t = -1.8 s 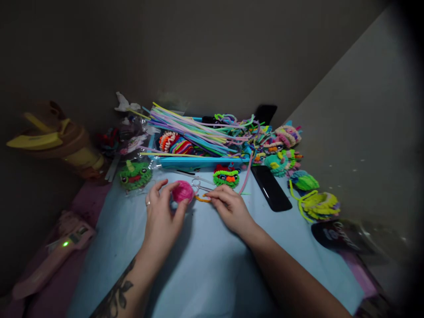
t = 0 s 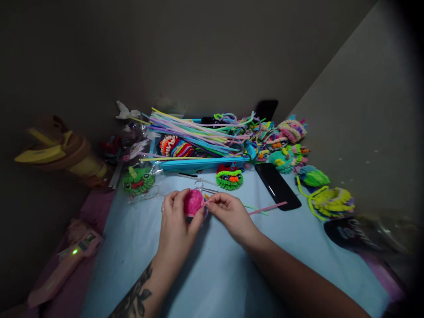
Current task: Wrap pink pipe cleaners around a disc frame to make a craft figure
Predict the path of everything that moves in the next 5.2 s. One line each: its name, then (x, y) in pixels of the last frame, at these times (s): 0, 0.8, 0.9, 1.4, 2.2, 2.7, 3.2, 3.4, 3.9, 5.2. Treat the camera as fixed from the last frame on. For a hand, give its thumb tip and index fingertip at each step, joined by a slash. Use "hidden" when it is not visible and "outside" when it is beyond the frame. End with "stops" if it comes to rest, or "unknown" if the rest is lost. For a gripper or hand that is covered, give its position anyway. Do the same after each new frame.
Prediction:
pink woven disc frame: (195, 203) (203, 212) (205, 216) (209, 221) (206, 215) (204, 216) (207, 223) (207, 224) (203, 209) (201, 200)
long light pink pipe cleaner: (250, 213) (252, 204) (252, 204) (251, 207) (253, 213) (249, 216) (247, 209) (247, 209) (248, 212) (249, 204)
left hand: (199, 208)/(190, 190) (206, 216)/(210, 200) (209, 220)/(213, 203) (205, 219)/(215, 211) (209, 218)/(211, 208) (199, 215)/(202, 210) (202, 218)/(206, 216) (205, 219)/(209, 217) (198, 214)/(204, 206) (202, 207)/(194, 191)
right hand: (205, 204)/(208, 205) (217, 210)/(212, 216) (217, 211)/(213, 217) (216, 212)/(213, 218) (215, 206)/(215, 211) (212, 212)/(206, 212) (217, 217)/(205, 219) (218, 218)/(206, 223) (215, 213)/(209, 212) (212, 212)/(206, 213)

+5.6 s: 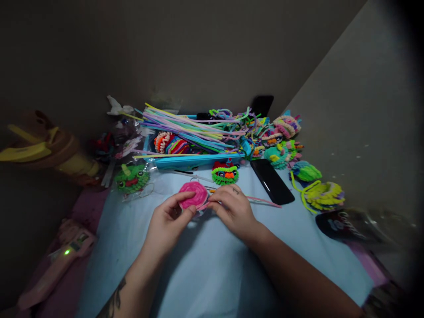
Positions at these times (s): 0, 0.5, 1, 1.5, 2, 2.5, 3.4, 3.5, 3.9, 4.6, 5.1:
pink woven disc frame: (193, 196) (196, 200) (201, 189) (197, 193) (197, 193) (195, 194) (171, 183) (173, 184) (187, 188) (198, 193) (198, 189)
long light pink pipe cleaner: (245, 199) (247, 202) (243, 204) (239, 205) (240, 204) (239, 204) (214, 180) (215, 180) (224, 194) (223, 188) (234, 215)
left hand: (198, 206)/(195, 195) (199, 209)/(197, 199) (197, 204)/(190, 189) (194, 204)/(188, 191) (196, 205)/(195, 194) (198, 209)/(194, 197) (178, 196)/(168, 184) (180, 197)/(171, 185) (190, 202)/(183, 189) (197, 211)/(192, 196) (202, 212)/(197, 195)
right hand: (208, 202)/(207, 202) (208, 202)/(210, 201) (210, 198)/(210, 200) (206, 203)/(207, 206) (208, 201)/(209, 204) (207, 201)/(209, 206) (246, 172)/(239, 170) (249, 171)/(243, 170) (233, 179)/(236, 179) (222, 189)/(225, 190) (212, 201)/(214, 205)

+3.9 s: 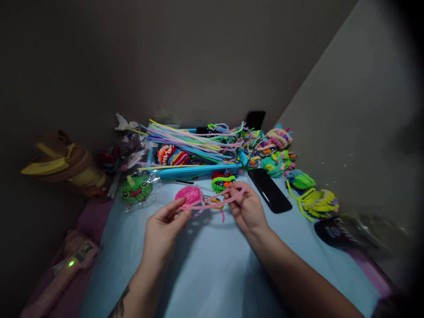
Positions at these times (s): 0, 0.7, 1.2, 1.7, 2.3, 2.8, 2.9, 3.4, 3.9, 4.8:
pink woven disc frame: (189, 197) (200, 201) (199, 198) (200, 196) (230, 174) (212, 206) (219, 210) (205, 225) (198, 217) (202, 219)
long light pink pipe cleaner: (224, 202) (222, 197) (234, 222) (231, 221) (218, 207) (213, 244) (213, 246) (244, 266) (241, 262) (231, 263)
left hand: (192, 211)/(185, 199) (199, 218)/(194, 205) (203, 220)/(198, 204) (202, 221)/(198, 198) (200, 231)/(208, 207) (197, 222)/(195, 196) (194, 223)/(194, 195) (211, 232)/(204, 203) (204, 218)/(193, 198) (207, 225)/(198, 202)
right hand: (231, 188)/(234, 188) (221, 198)/(224, 199) (212, 209)/(215, 214) (209, 209)/(208, 210) (237, 182)/(238, 181) (233, 202)/(230, 204) (239, 203)/(235, 206) (215, 212)/(213, 212) (213, 216)/(213, 212) (214, 212)/(212, 205)

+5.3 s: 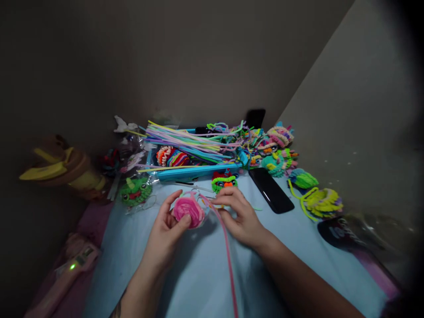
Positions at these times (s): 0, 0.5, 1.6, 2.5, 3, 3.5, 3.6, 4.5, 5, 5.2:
pink woven disc frame: (189, 211) (179, 208) (194, 208) (201, 207) (200, 208) (202, 207) (201, 206) (202, 200) (201, 204) (199, 205)
long light pink pipe cleaner: (229, 254) (234, 248) (243, 233) (254, 235) (252, 249) (231, 252) (237, 257) (164, 252) (161, 211) (160, 218)
left hand: (193, 215)/(181, 192) (183, 207)/(172, 192) (191, 214)/(185, 198) (195, 217)/(197, 216) (195, 218)/(197, 213) (194, 217)/(195, 210) (195, 217)/(197, 210) (201, 222)/(198, 212) (183, 207)/(183, 209) (191, 210)/(189, 208)
right hand: (221, 208)/(211, 203) (210, 228)/(200, 227) (210, 211)/(206, 211) (210, 210)/(212, 201) (205, 213)/(208, 218) (207, 215)/(211, 219) (207, 214)/(210, 218) (208, 208)/(211, 214) (210, 205)/(212, 212) (206, 210)/(209, 215)

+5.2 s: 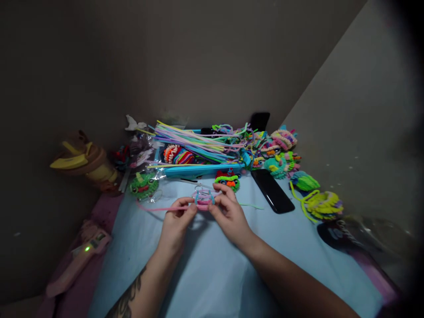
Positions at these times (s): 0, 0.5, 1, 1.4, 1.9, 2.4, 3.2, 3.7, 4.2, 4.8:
pink woven disc frame: (203, 200) (205, 204) (202, 204) (203, 202) (204, 203) (203, 201) (205, 201) (196, 203) (200, 208) (203, 212)
long light pink pipe cleaner: (168, 209) (166, 210) (164, 208) (161, 212) (161, 201) (162, 202) (162, 208) (197, 165) (204, 171) (229, 193)
left hand: (196, 203)/(194, 202) (201, 207)/(200, 213) (196, 203)/(197, 213) (202, 209)/(202, 211) (194, 203)/(191, 205) (198, 205)/(194, 208) (198, 206)/(195, 211) (198, 205)/(186, 190) (191, 199)/(189, 193) (210, 229)/(205, 201)
right hand: (210, 205)/(212, 209) (210, 205)/(211, 210) (211, 207)/(211, 201) (207, 210)/(206, 211) (213, 202)/(213, 205) (214, 201)/(213, 202) (213, 204)/(216, 208) (210, 202)/(205, 200) (213, 206)/(212, 201) (212, 212)/(213, 205)

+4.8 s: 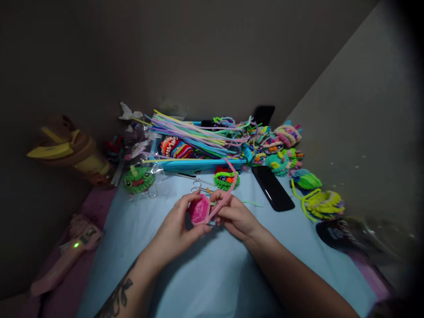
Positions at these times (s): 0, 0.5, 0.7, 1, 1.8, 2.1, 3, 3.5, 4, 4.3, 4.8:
pink woven disc frame: (201, 209) (202, 216) (203, 217) (196, 208) (206, 212) (207, 213) (191, 202) (190, 202) (178, 197) (199, 208) (203, 211)
long light pink pipe cleaner: (230, 190) (229, 196) (232, 200) (236, 222) (239, 196) (229, 198) (202, 175) (201, 175) (200, 234) (221, 252) (215, 252)
left hand: (208, 227)/(203, 197) (205, 228)/(211, 200) (201, 229)/(212, 203) (193, 217)/(199, 194) (201, 221)/(214, 205) (202, 222)/(215, 205) (197, 212)/(196, 190) (195, 211)/(195, 190) (186, 202)/(179, 183) (204, 218)/(201, 191) (208, 221)/(205, 194)
right hand: (211, 210)/(212, 202) (232, 187)/(237, 176) (236, 187)/(233, 183) (233, 210)/(230, 207) (232, 187)/(225, 190) (221, 187)/(223, 191) (209, 201)/(208, 200) (204, 210)/(209, 219) (222, 286)/(238, 285) (261, 195)/(225, 217) (210, 208)/(211, 204)

